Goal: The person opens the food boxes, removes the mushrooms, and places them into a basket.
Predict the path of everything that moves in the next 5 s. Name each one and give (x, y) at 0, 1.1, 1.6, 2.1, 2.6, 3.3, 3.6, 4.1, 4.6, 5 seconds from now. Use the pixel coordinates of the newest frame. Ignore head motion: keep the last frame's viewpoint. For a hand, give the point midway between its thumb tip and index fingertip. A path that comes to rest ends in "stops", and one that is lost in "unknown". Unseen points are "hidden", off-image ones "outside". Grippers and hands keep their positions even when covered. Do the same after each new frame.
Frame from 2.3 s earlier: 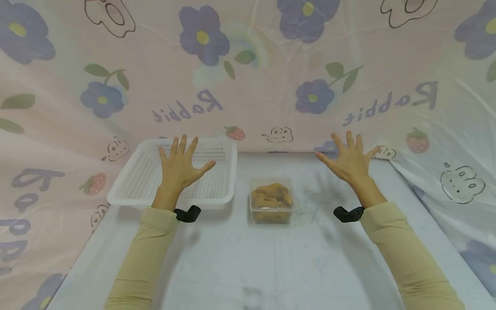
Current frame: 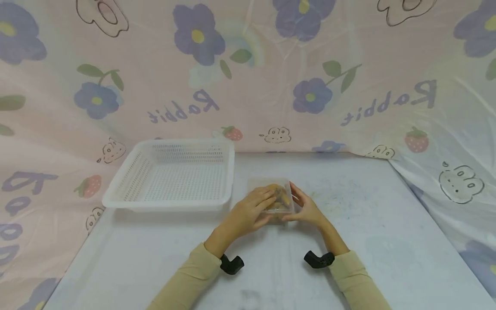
left hand: (275, 208) (275, 208) (275, 208) (276, 202) (277, 200) (278, 191) (277, 190) (269, 195) (259, 207) (259, 204)

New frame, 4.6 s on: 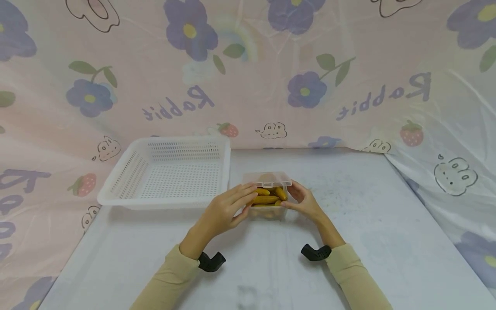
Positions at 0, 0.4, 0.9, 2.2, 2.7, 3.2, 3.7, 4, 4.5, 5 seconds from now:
left hand: (255, 202) (255, 199) (255, 188) (256, 164) (256, 156) (259, 152) (258, 153) (258, 159) (264, 172) (274, 181)

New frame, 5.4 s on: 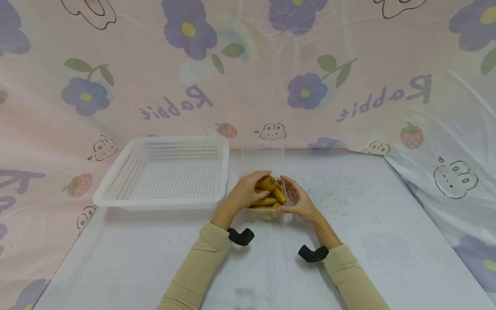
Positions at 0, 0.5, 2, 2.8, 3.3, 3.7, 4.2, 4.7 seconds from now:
yellow mushroom with wide cap: (267, 183) (267, 183) (268, 178) (247, 174) (234, 172) (219, 168) (210, 173) (206, 185)
left hand: (273, 183) (273, 184) (270, 177) (250, 171) (234, 167) (218, 162) (210, 165) (211, 168)

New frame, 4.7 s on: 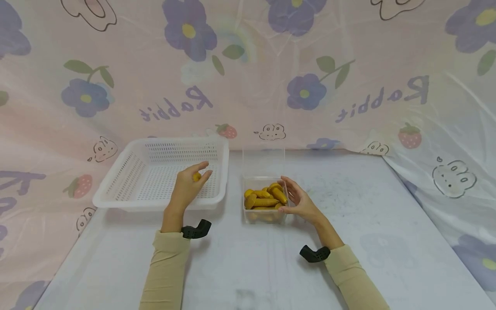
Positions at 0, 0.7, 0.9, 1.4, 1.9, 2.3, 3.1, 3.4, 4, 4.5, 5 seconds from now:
yellow mushroom with long stem: (262, 202) (262, 202) (262, 202) (262, 202) (262, 202) (266, 202) (266, 201) (266, 201) (266, 201) (267, 192) (249, 184)
left hand: (211, 168) (225, 172) (232, 176) (246, 185) (263, 197) (265, 198) (264, 200) (264, 200) (266, 197) (265, 192) (245, 187)

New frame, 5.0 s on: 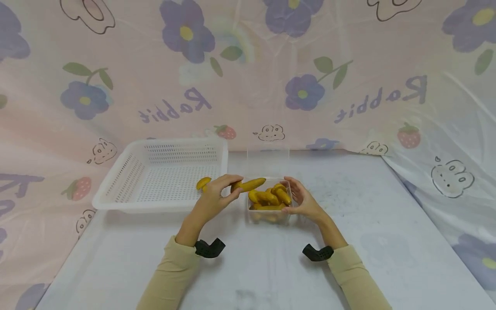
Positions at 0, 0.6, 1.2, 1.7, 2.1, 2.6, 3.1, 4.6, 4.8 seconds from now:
yellow mushroom with long stem: (248, 185) (212, 172) (193, 175) (188, 184) (191, 196) stops
left hand: (244, 187) (209, 175) (190, 176) (186, 181) (181, 183) (189, 181) (217, 183) (272, 196) (273, 197)

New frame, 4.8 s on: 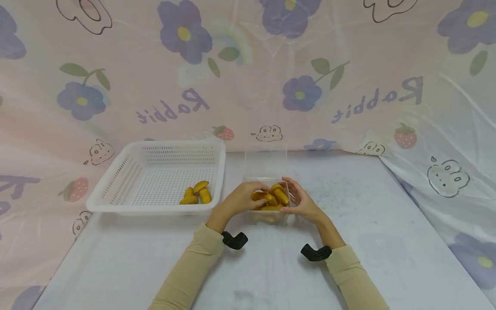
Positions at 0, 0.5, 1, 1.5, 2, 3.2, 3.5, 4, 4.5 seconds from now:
yellow mushroom with curved stem: (260, 196) (259, 196) (260, 197) (262, 197) (262, 196) (266, 194) (265, 193) (259, 185) (247, 176)
left hand: (271, 198) (269, 199) (270, 198) (269, 195) (268, 193) (266, 189) (264, 188) (256, 181) (241, 172)

